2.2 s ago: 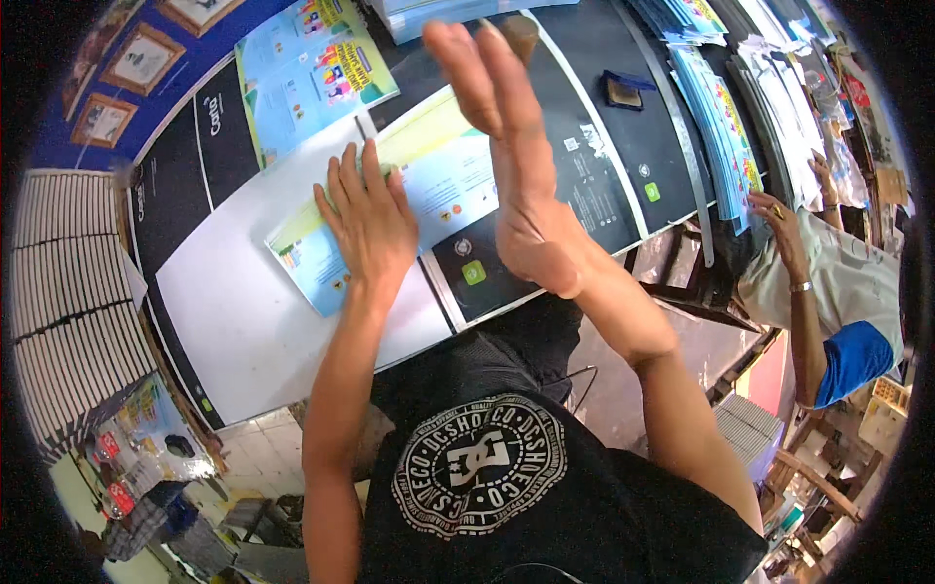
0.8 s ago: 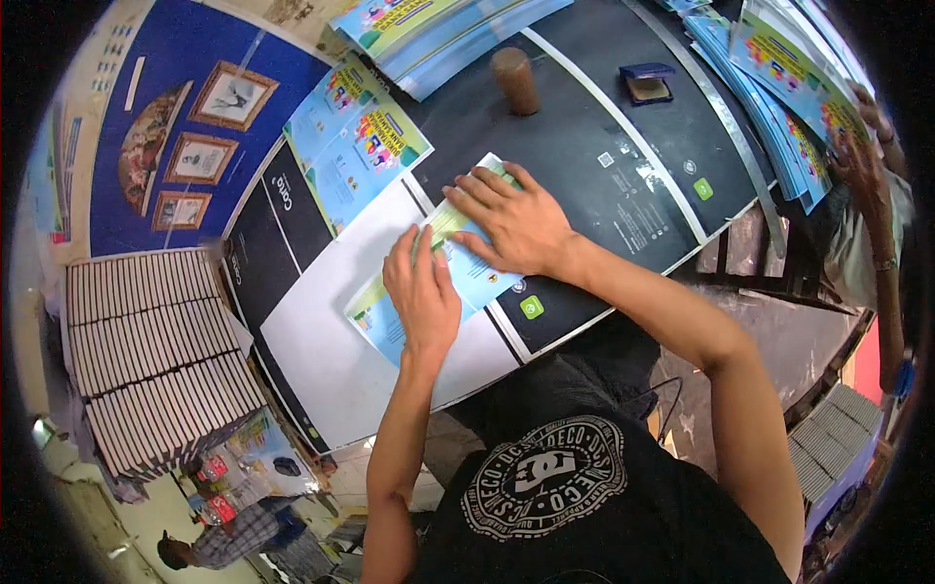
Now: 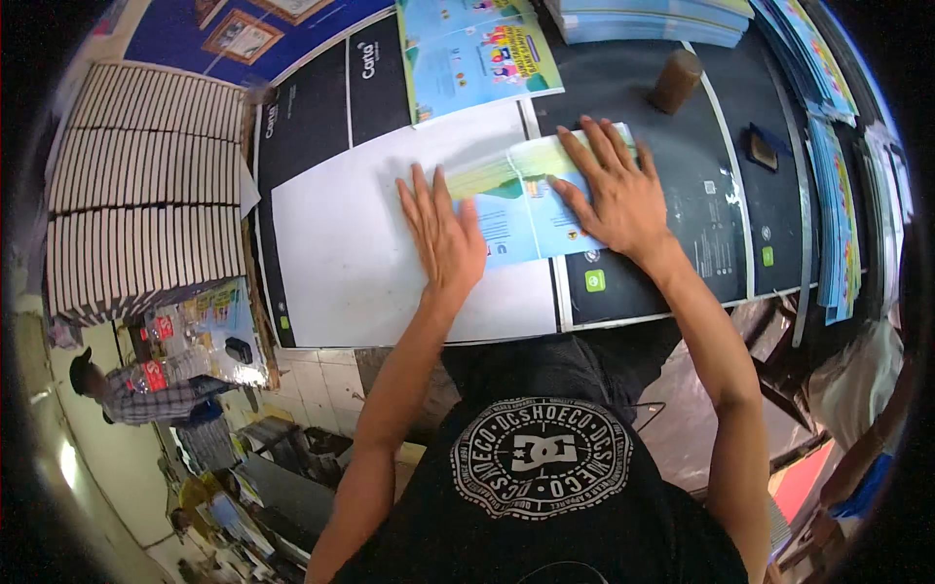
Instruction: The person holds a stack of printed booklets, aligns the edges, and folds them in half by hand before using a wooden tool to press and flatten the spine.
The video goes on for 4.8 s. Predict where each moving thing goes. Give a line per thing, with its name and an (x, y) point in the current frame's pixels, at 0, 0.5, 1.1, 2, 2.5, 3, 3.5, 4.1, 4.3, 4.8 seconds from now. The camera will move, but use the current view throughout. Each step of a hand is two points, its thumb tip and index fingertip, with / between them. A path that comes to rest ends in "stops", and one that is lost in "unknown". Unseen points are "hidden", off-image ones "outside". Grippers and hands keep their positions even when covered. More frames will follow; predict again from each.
stack of folded printed booklets: (526, 204) (521, 200) (524, 198) (528, 179) (522, 179) (523, 181) (523, 180) (531, 180) (529, 192) (540, 192)
cylindrical wooden pressing tool: (675, 82) (675, 82) (602, 284) (602, 247) (647, 236) (668, 234) (669, 281) (588, 232) (601, 291) (559, 263)
left hand: (462, 198)/(424, 159) (484, 189)/(454, 152) (499, 187)/(472, 151) (511, 188)/(474, 148) (513, 189)/(469, 146) (511, 190)/(465, 148) (512, 190)/(463, 146) (522, 173)/(482, 114) (534, 181)/(511, 145) (536, 191)/(530, 160)
right hand: (564, 184)/(570, 133) (619, 102)/(652, 59) (583, 287)/(577, 288) (581, 226)/(575, 229) (667, 223)/(636, 231) (679, 211)/(654, 217) (752, 327)/(682, 317) (577, 206)/(577, 233) (640, 347)/(623, 319) (540, 266)/(542, 258)

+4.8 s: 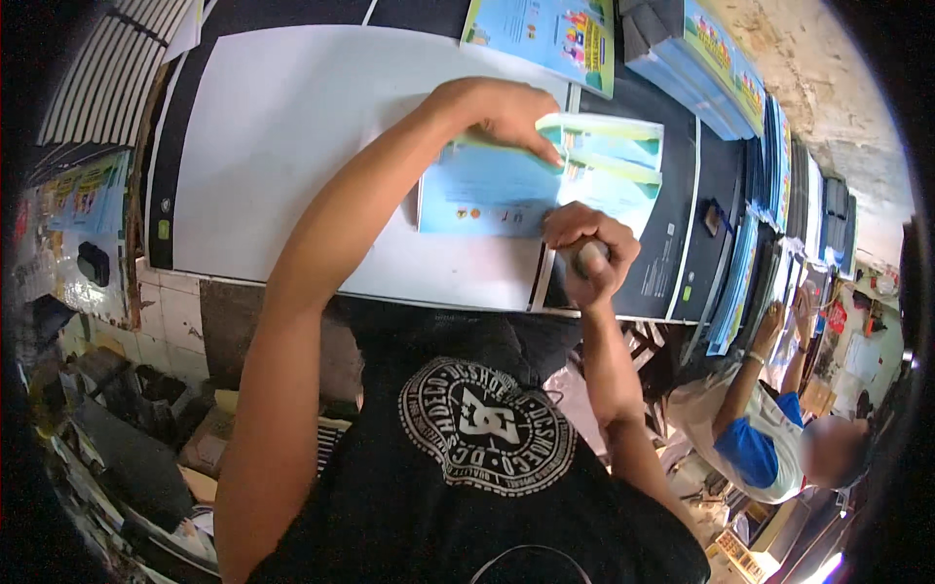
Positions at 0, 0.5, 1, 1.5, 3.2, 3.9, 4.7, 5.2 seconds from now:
stack of folded printed booklets: (546, 175) (549, 189) (549, 185) (543, 179) (544, 178) (562, 227) (621, 231) (581, 224)
cylindrical wooden pressing tool: (586, 255) (517, 268) (443, 263) (580, 267) (715, 247) (699, 213) stops
left hand: (555, 175)/(543, 141) (556, 172)/(552, 139) (551, 176)/(549, 141) (548, 169)/(544, 132) (543, 168)/(537, 127) (564, 221)/(556, 191) (578, 300)/(592, 222) (529, 296)/(537, 236)
right hand: (598, 258)/(562, 244) (497, 272)/(493, 256) (421, 277)/(424, 262) (596, 256)/(558, 240) (741, 266)/(716, 236) (753, 287)/(749, 260) (614, 318)/(710, 244) (596, 310)/(653, 226)

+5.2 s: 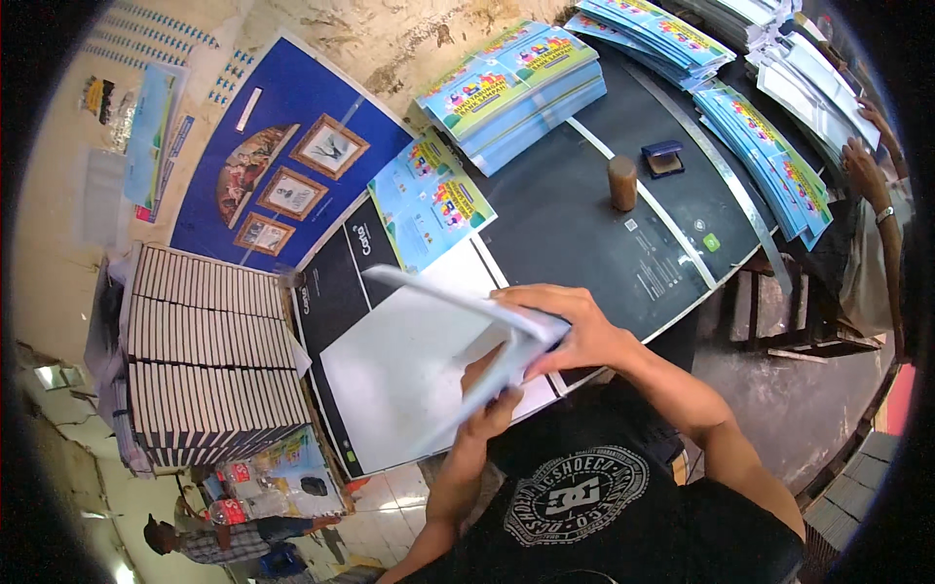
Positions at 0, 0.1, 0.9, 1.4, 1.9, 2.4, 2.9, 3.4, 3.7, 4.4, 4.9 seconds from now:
stack of folded printed booklets: (482, 339) (462, 334) (480, 304) (497, 343) (503, 301) (497, 316) (521, 311) (518, 305) stops
cylindrical wooden pressing tool: (622, 184) (622, 184) (622, 184) (622, 184) (622, 184) (622, 184) (622, 184) (622, 184) (613, 189) (569, 326) (523, 374)
left hand: (512, 394)/(498, 354) (512, 387)/(496, 353) (507, 362)/(480, 334) (477, 359)/(475, 346) (441, 341)/(461, 320) (472, 329)/(476, 305) (440, 295)/(406, 267) (499, 273)/(495, 267) (499, 279)/(496, 278) (500, 308)/(482, 289) (503, 312)/(488, 290)
right hand: (524, 379)/(506, 299) (528, 375)/(513, 300) (515, 370)/(514, 342) (602, 250)/(543, 298) (555, 352)/(555, 306) (574, 324)/(588, 259) (527, 284)/(522, 254) (597, 157)/(619, 128) (603, 143)/(605, 162) (546, 332)/(555, 332) (498, 395)/(506, 382)

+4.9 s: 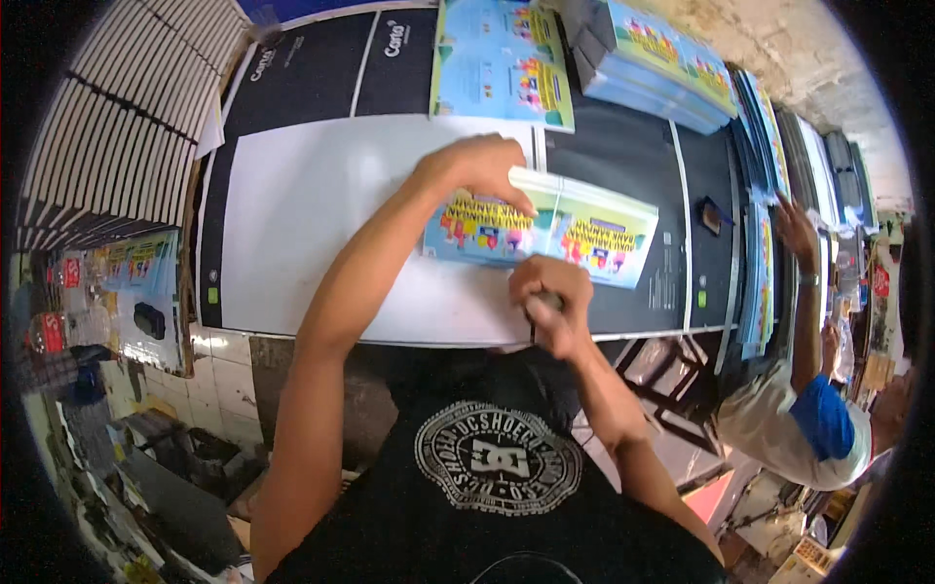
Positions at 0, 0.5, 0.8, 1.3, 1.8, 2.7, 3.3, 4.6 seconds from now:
stack of folded printed booklets: (544, 226) (547, 222) (549, 215) (547, 216) (542, 213) (547, 212) (545, 214) (539, 200)
cylindrical wooden pressing tool: (542, 304) (527, 302) (452, 289) (565, 288) (619, 274) (656, 259) (661, 259) (468, 271)
left hand: (522, 219)/(506, 184) (515, 211)/(489, 184) (516, 213)/(499, 190) (515, 210)/(493, 184) (512, 219)/(490, 187) (514, 200)/(488, 176) (514, 197)/(491, 178) (510, 187)/(502, 172)
right hand: (526, 318)/(526, 304) (503, 316)/(505, 301) (436, 309)/(446, 301) (555, 261)/(542, 269) (641, 277)/(612, 255) (695, 240)/(665, 239) (708, 250)/(671, 249) (451, 277)/(457, 273)

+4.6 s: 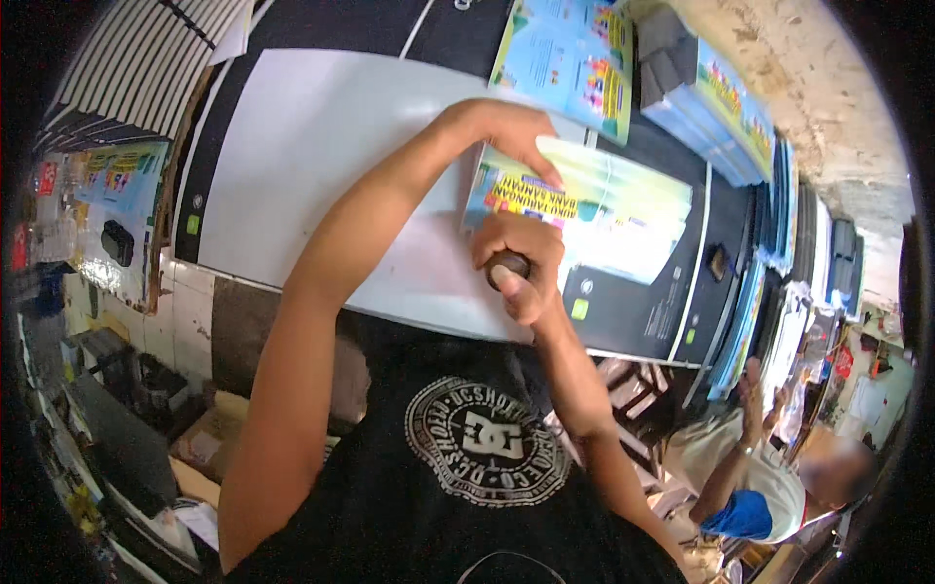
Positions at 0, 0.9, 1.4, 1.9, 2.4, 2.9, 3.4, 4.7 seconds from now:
cylindrical wooden pressing tool: (507, 267) (751, 303) (593, 260) (552, 272) (602, 276) (509, 248) (535, 241) (713, 184)
left hand: (558, 186)/(549, 166) (551, 183)/(544, 163) (549, 177)/(549, 157) (547, 185)/(546, 162) (547, 178)/(542, 154) (547, 178)/(552, 150) (543, 179)/(552, 152) (516, 173)/(525, 144)
right hand: (504, 278)/(495, 266) (788, 364)/(760, 311) (601, 263)/(573, 252) (545, 268)/(532, 256) (613, 267)/(581, 253) (498, 255)/(495, 244) (540, 223)/(522, 233) (705, 275)/(719, 271)

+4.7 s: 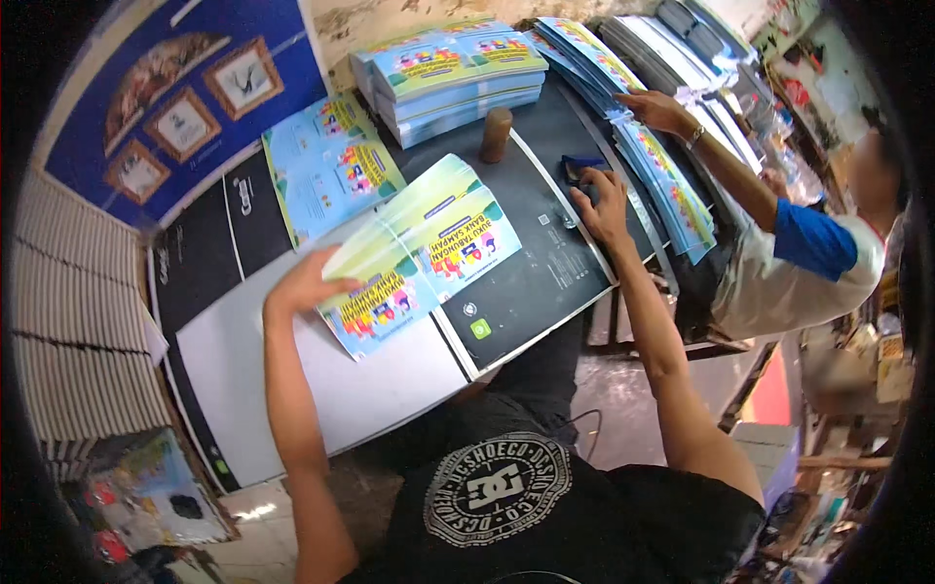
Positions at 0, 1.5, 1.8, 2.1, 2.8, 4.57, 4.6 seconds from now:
stack of folded printed booklets: (416, 255) (434, 317) (444, 302) (447, 309) (431, 307) (414, 323) (412, 324)
left hand: (360, 288)/(355, 260) (417, 316)/(416, 312) (412, 306)/(427, 301) (412, 321)/(429, 313) (394, 322)/(418, 302) (335, 343)/(352, 322) (325, 350)/(343, 327)
right hand: (578, 191)/(587, 174) (511, 271)/(516, 269) (467, 322)/(460, 304) (467, 311)/(462, 321) (449, 283)/(442, 312) (446, 309)/(444, 285) (451, 307)/(454, 270)

